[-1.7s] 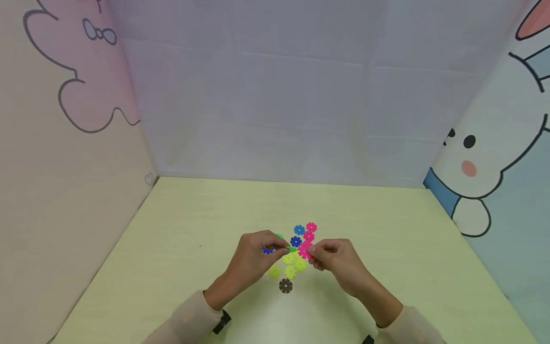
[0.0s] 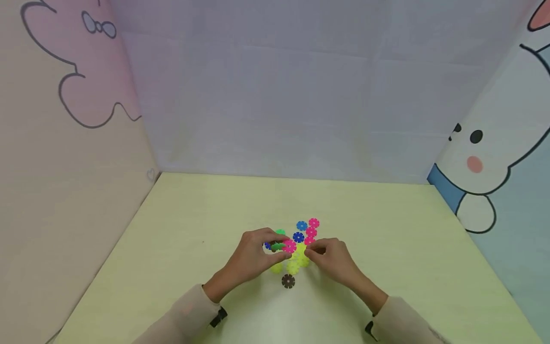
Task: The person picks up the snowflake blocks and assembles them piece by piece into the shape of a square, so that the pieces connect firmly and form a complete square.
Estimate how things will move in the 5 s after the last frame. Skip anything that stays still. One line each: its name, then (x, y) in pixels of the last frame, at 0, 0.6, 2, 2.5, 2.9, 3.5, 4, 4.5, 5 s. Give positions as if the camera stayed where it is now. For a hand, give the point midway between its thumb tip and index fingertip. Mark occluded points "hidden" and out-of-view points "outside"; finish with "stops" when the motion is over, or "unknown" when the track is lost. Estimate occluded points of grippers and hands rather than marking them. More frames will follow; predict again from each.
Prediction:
green snowflake block: (278, 247) (277, 245) (280, 249) (274, 251) (263, 247) (258, 247) (258, 247) (265, 248) (267, 250)
pink snowflake block: (290, 247) (289, 245) (293, 250) (285, 251) (274, 247) (268, 247) (269, 247) (277, 249) (278, 251)
yellow snowflake block: (302, 261) (303, 259) (304, 247) (298, 247) (286, 245) (280, 244) (281, 245) (289, 247) (289, 248)
yellow snowflake block: (293, 268) (293, 268) (293, 268) (293, 268) (293, 268) (296, 264) (303, 246) stops
left hand: (290, 250) (288, 248) (294, 251) (295, 252) (284, 249) (278, 247) (279, 248) (287, 250) (289, 253)
right hand: (302, 255) (305, 263) (304, 250) (298, 252) (297, 267) (296, 265) (305, 249) (305, 251) (302, 253)

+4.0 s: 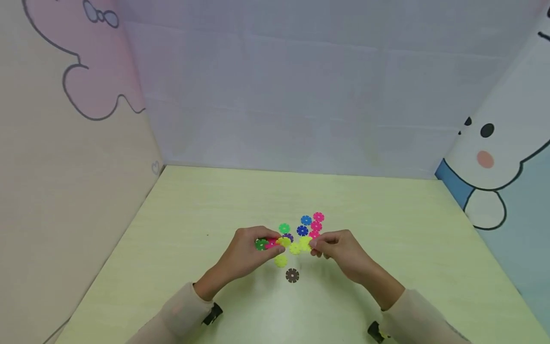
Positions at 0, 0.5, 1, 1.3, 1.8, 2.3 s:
pink snowflake block: (272, 245) (280, 246) (281, 248) (282, 249) (272, 246) (269, 245)
yellow snowflake block: (306, 244) (306, 246) (303, 247) (303, 247) (295, 244) (292, 242)
left hand: (282, 245) (290, 248) (292, 251) (294, 251) (282, 247) (280, 246)
right hand: (308, 246) (308, 249) (305, 250) (305, 249) (299, 253) (289, 278)

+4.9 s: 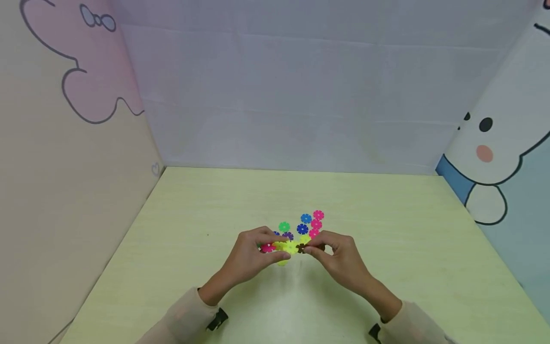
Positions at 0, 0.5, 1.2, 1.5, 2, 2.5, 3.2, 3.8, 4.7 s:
green snowflake block: hidden hidden hidden hidden (277, 270) (282, 272) (283, 261) (290, 260) (288, 259)
pink snowflake block: (267, 248) (271, 249) (267, 246) (271, 253) (278, 265) (283, 268) (284, 256) (291, 258) (289, 259)
yellow snowflake block: (279, 246) (282, 247) (281, 252) (280, 254) (280, 258) (284, 259) (285, 250) (292, 250) (289, 254)
brown snowflake block: (302, 248) (303, 249) (299, 248) (296, 247) (283, 240) (287, 242) (284, 236) (292, 240) (289, 246)
pink snowflake block: (319, 215) (319, 215) (319, 215) (319, 215) (319, 215) (317, 216) (314, 217) (305, 241) (299, 246)
left hand: (288, 249) (292, 250) (290, 246) (293, 250) (280, 245) (283, 245) (281, 237) (289, 243) (288, 250)
right hand: (302, 250) (302, 250) (300, 250) (296, 250) (317, 217) (315, 215) (317, 220) (308, 244) (302, 248)

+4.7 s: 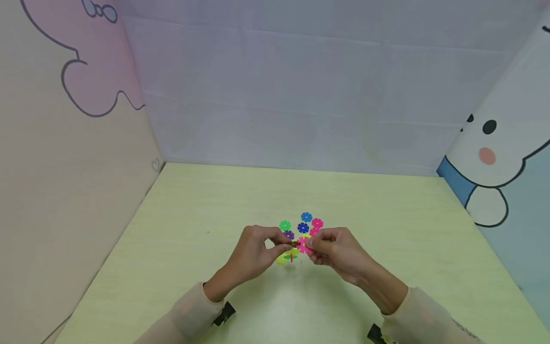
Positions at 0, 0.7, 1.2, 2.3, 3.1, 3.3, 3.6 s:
green snowflake block: (290, 257) (280, 265) (273, 264) (277, 263) (276, 268) (270, 269) (264, 273)
pink snowflake block: (291, 257) (280, 265) (275, 263) (277, 259) (276, 264) (271, 265) (265, 268)
brown snowflake block: (292, 244) (282, 243) (275, 239) (274, 237) (276, 241) (271, 241) (263, 242)
pink snowflake block: (303, 245) (296, 245) (288, 240) (288, 239) (288, 243) (284, 245) (277, 246)
left hand: (291, 248) (295, 247) (287, 244) (289, 243) (291, 246) (286, 247) (279, 249)
right hand: (306, 246) (297, 244) (296, 246) (305, 242) (300, 245) (295, 246) (292, 241)

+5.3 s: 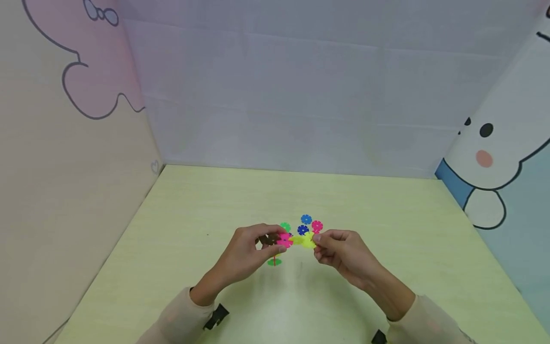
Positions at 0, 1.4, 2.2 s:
pink snowflake block: (284, 240) (282, 241) (263, 239)
yellow snowflake block: (297, 240) (294, 241) (273, 237)
yellow snowflake block: (308, 240) (304, 240) (284, 236)
left hand: (286, 243) (304, 243) (282, 240)

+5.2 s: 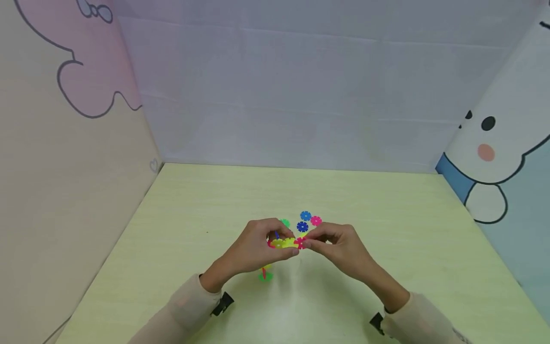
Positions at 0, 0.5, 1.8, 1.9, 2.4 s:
green snowflake block: (266, 277) (256, 276) (304, 261) (310, 254) hidden
pink snowflake block: (264, 272) (256, 271) (297, 258) (301, 253) (310, 256)
yellow snowflake block: hidden hidden (288, 253) (292, 250) (302, 252)
yellow snowflake block: hidden hidden (278, 250) (283, 249) (292, 250)
yellow snowflake block: (289, 243) (281, 242) (283, 232) (282, 233) (287, 234)
pink snowflake block: (300, 243) (293, 241) (291, 226) stops
pink snowflake block: (316, 221) (316, 221) (310, 235) stops
left hand: (294, 247) (285, 246) (290, 231) (290, 231) (296, 234)
right hand: (303, 243) (320, 219) (309, 237) stops

